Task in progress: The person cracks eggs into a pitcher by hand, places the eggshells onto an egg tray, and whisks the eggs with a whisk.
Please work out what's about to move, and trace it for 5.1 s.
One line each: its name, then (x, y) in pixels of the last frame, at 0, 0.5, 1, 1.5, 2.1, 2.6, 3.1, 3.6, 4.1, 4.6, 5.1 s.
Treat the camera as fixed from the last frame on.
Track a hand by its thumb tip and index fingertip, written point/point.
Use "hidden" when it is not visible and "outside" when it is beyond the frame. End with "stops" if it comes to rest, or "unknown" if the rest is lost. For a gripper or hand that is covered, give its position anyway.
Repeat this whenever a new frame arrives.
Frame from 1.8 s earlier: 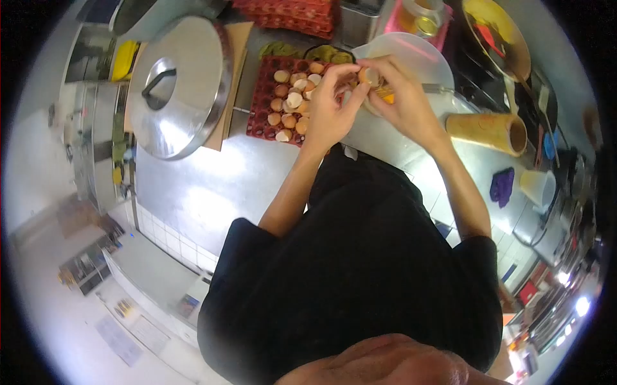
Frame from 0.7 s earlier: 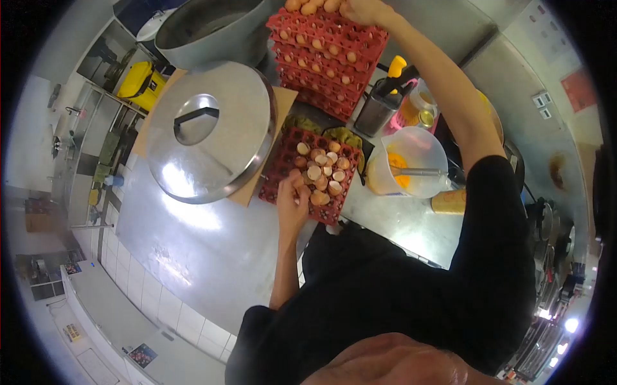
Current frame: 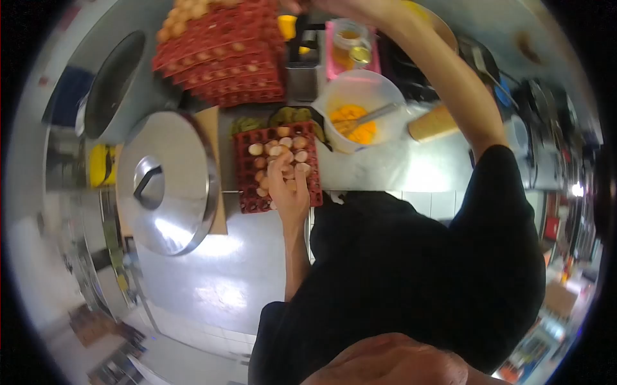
brown egg: (292, 5) (342, 46) (375, 83) (397, 112) (366, 111) (365, 112) stops
left hand: (300, 166)/(290, 156) (381, 126)/(377, 109) (381, 128)/(377, 110) (385, 128)/(382, 105) (370, 122)/(369, 101) (368, 123)/(366, 103) (370, 124)/(368, 104) stops
right hand: outside (396, 133)/(398, 118) (403, 131)/(408, 118) (388, 117)/(395, 103) (367, 116)/(362, 112) (365, 121)/(364, 114) (360, 118)/(362, 118) (361, 116)/(363, 112) (359, 116)/(360, 109) (363, 117)/(365, 113) (358, 118)/(359, 118)

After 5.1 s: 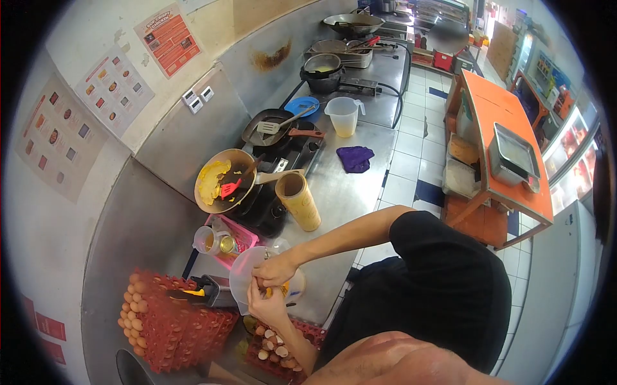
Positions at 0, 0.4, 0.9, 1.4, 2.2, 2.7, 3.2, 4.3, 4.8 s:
brown egg: (261, 283) (259, 280) (251, 282) (247, 308) (253, 346) hidden hidden hidden hidden
left hand: (272, 282)/(254, 277) (262, 285)/(248, 274) (254, 289)/(240, 283) (250, 312)/(236, 307) (281, 372)/(274, 371) (277, 368)/(269, 365) (275, 351)/(266, 348) (268, 279)/(255, 273) (268, 281)/(256, 274)
right hand: (263, 287)/(266, 283) (267, 277)/(252, 273) (262, 281)/(245, 274) (254, 309)/(242, 305) (253, 348)/(239, 345) (142, 311)/(137, 309) (153, 315)/(154, 321) (279, 262)/(267, 256) (283, 265)/(269, 258)

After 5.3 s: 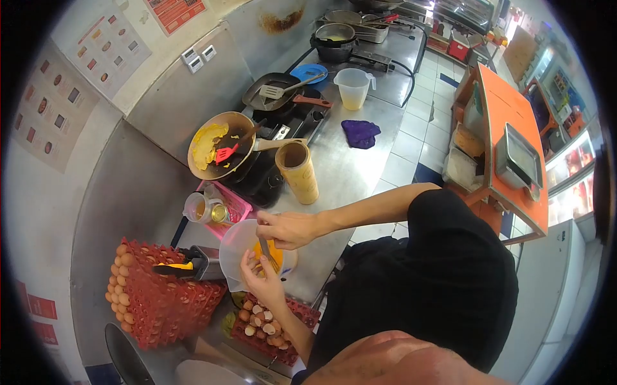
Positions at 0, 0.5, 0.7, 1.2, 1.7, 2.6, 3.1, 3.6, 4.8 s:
brown egg: hidden hidden hidden hidden hidden hidden (121, 252) hidden (250, 262)
left hand: (262, 257)/(247, 250) (255, 263)/(242, 253) (256, 262)/(242, 255) (256, 263)/(240, 255) (243, 272)/(229, 269) (271, 353)/(263, 354) (270, 348)/(262, 349) unknown
right hand: (274, 244)/(261, 234) (251, 263)/(250, 260) (251, 263)/(250, 260) (258, 267)/(249, 263) (254, 262)/(233, 254) (199, 355)/(181, 354) (126, 259)/(123, 251) unknown

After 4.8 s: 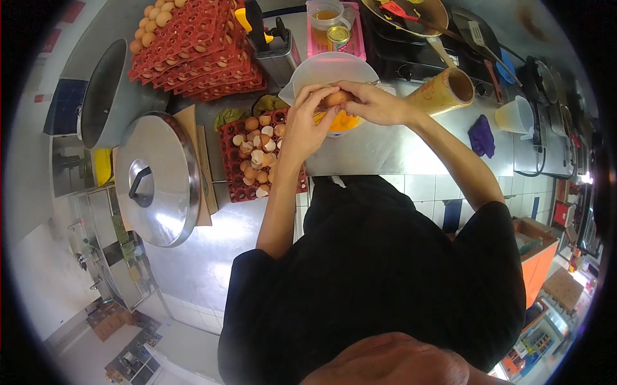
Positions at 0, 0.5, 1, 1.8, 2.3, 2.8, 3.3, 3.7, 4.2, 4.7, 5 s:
brown egg: (335, 98) (333, 100) (330, 95) (256, 173) hidden hidden hidden hidden hidden hidden hidden
brown egg: hidden hidden hidden hidden hidden outside outside (402, 37) hidden hidden hidden
left hand: (337, 109)/(336, 88) (337, 110)/(333, 89) (323, 109)/(327, 93) (261, 177)/(250, 169) (258, 182)/(244, 174) (262, 179)/(248, 170) (278, 141)/(263, 127) (334, 121)/(328, 100) (359, 111)/(354, 91) stops
right hand: (343, 104)/(331, 95) (344, 104)/(331, 95) (353, 96)/(333, 77) (271, 165)/(259, 161) (231, 149)/(213, 139) outside outside (400, 28)/(387, 26) (371, 114)/(378, 103) stops

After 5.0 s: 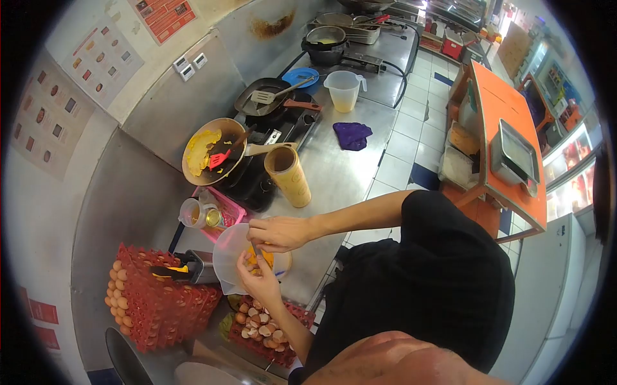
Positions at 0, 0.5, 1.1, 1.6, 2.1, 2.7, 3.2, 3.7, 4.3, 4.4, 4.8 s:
brown egg: hidden hidden hidden (251, 243) (245, 261) (228, 271) (250, 332) (254, 345) (247, 337) stops
left hand: (259, 256)/(244, 251) (259, 256)/(246, 252) (260, 254)/(248, 249) (260, 257)/(243, 249) (252, 262)/(237, 255) (233, 275)/(220, 270) (252, 333)/(241, 333) (248, 343)/(247, 343) (255, 349)/(247, 350) (248, 347)/(240, 349) (126, 333)/(120, 336)
right hand: (262, 249)/(256, 240) (262, 250)/(255, 241) (262, 249)/(256, 240) (254, 256)/(247, 244) (252, 265)/(244, 259) (243, 248)/(228, 248) (257, 333)/(239, 332) (244, 358)/(229, 361) (121, 286)/(118, 282) (121, 285)/(119, 281) (95, 285)/(100, 283)

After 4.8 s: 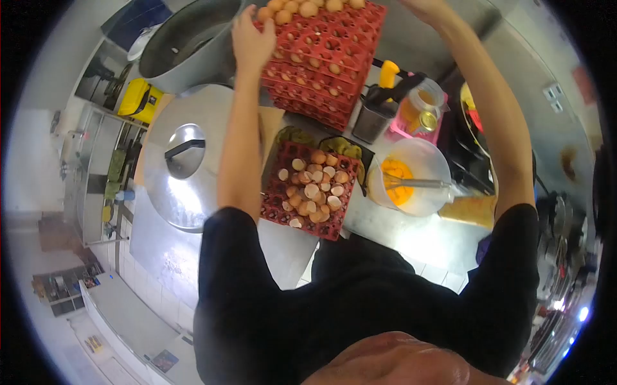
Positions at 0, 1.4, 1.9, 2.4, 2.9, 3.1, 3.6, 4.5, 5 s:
brown egg: hidden (447, 196) (424, 185) (416, 192) (327, 191) hidden hidden hidden hidden
brown egg: (264, 14) (415, 200) (398, 188) (392, 200) (301, 229) (314, 219) (456, 206) (413, 182) (418, 168)
left hand: (268, 16)/(256, 8) (437, 203)/(445, 186) (416, 190)/(423, 175) (409, 200)/(410, 180) (296, 216)/(299, 209) (302, 210)/(311, 200) (419, 211)/(421, 186) (414, 194)/(422, 176) (409, 182)/(418, 170)
right hand: outside (441, 201)/(447, 183) (431, 195)/(430, 176) (412, 204)/(418, 180) (332, 201)/(328, 183) (329, 217)/(324, 196) (445, 209)/(452, 192) (419, 192)/(416, 170) (434, 186)/(436, 167)

